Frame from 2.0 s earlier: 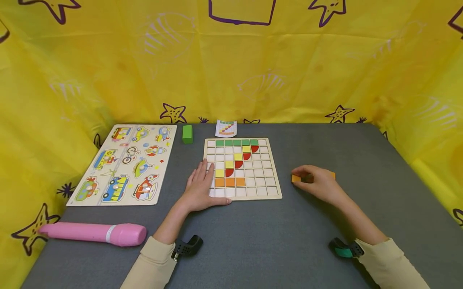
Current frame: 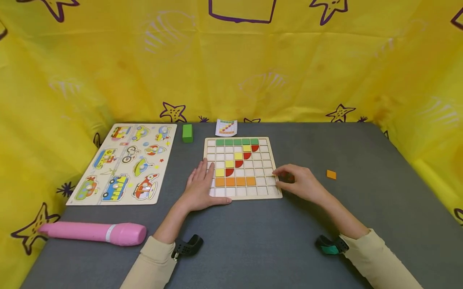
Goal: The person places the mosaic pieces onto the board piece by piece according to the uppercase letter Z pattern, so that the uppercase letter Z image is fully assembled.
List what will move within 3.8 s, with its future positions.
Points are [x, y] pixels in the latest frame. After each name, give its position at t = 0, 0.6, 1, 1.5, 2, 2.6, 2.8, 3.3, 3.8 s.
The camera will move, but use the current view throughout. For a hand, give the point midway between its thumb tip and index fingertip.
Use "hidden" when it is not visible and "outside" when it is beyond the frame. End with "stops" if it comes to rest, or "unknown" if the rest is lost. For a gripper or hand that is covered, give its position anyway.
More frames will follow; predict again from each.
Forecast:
orange square mosaic tile: [331, 174] [331, 174] [331, 174] [331, 174] [317, 173] [282, 176] [275, 177] [263, 179] [261, 181]
right hand: [273, 181] [308, 178] [326, 176] [328, 175] [314, 174] [278, 176] [271, 179] [260, 181] [257, 182]

